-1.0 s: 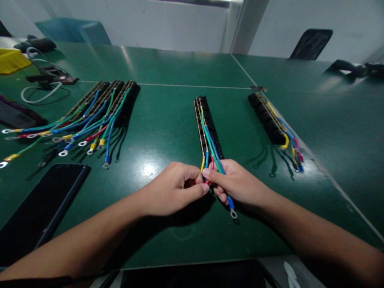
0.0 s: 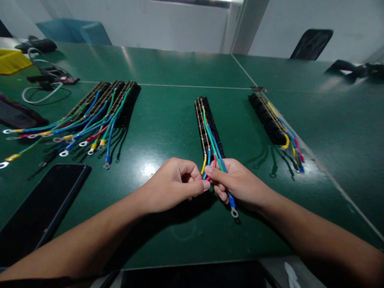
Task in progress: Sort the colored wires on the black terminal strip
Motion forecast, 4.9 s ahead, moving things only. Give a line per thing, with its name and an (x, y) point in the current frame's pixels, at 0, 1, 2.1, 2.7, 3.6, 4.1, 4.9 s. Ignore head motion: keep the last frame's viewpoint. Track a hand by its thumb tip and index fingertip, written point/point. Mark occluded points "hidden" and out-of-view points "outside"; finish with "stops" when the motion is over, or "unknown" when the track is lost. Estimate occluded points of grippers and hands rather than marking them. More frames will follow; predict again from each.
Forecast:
left hand: (211, 184)/(197, 190) (211, 185)/(197, 191) (213, 187)/(201, 195) (213, 189)/(197, 192) (212, 186)/(197, 194) (212, 188)/(197, 195) (216, 194)/(196, 196)

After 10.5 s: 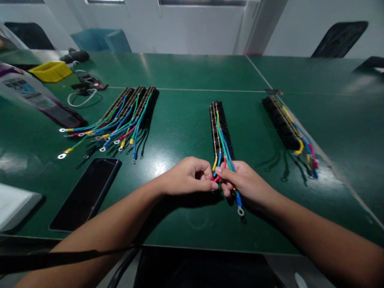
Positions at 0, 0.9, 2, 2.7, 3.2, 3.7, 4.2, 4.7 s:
left hand: (220, 188)/(208, 186) (218, 190)/(206, 187) (220, 188)/(209, 191) (218, 189)/(208, 186) (218, 190)/(208, 187) (219, 191)/(207, 188) (222, 189)/(219, 178) (222, 187)/(217, 186)

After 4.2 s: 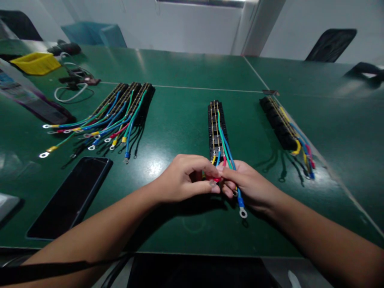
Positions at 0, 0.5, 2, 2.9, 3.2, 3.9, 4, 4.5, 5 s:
black terminal strip with colored wires: (218, 134) (217, 135) (211, 136) (207, 135) (208, 135) (208, 134) (208, 133) (209, 134) (218, 134)
left hand: (221, 191)/(218, 180) (220, 188)/(214, 187) (224, 187)/(215, 188) (225, 187)/(213, 190) (224, 192)/(216, 190) (226, 201)/(215, 186) (226, 201)/(215, 185) (222, 197)/(212, 184) (221, 197)/(211, 191)
right hand: (214, 168)/(216, 178) (209, 176)/(215, 184) (209, 177)/(213, 186) (208, 179)/(214, 186) (213, 170)/(216, 185) (214, 166)/(216, 181) stops

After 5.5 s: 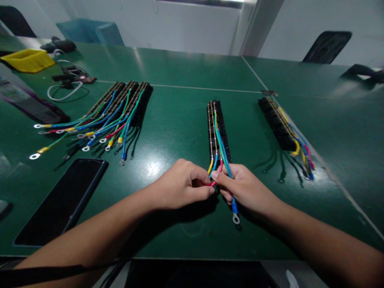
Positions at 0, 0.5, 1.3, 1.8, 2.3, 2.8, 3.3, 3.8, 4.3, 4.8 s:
left hand: (212, 190)/(203, 197) (221, 200)/(210, 193) (219, 197)/(206, 195) (220, 199)/(207, 196) (218, 196)/(206, 197) (217, 192)/(206, 197) (217, 193)/(208, 197) stops

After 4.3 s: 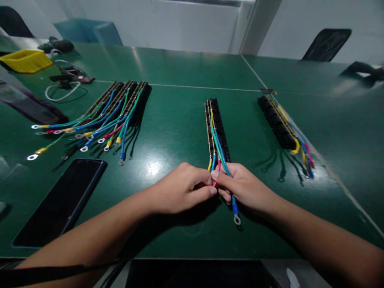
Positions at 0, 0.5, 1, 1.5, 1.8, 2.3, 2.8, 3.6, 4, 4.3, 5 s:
left hand: (216, 191)/(211, 197) (216, 191)/(209, 198) (213, 192)/(207, 199) (214, 193)/(207, 198) (220, 201)/(209, 198) (219, 198)/(208, 197) (219, 200)/(206, 198) (218, 196)/(206, 196) (219, 196)/(204, 198) (219, 199)/(206, 196) (204, 176)/(197, 180)
right hand: (209, 175)/(214, 184) (209, 175)/(215, 184) (209, 175)/(213, 184) (209, 175)/(213, 184) (209, 174)/(212, 184) (208, 172)/(212, 184) (208, 172)/(213, 185) (208, 172)/(212, 184) (208, 172)/(214, 184) (208, 172)/(212, 184) (213, 166)/(213, 173)

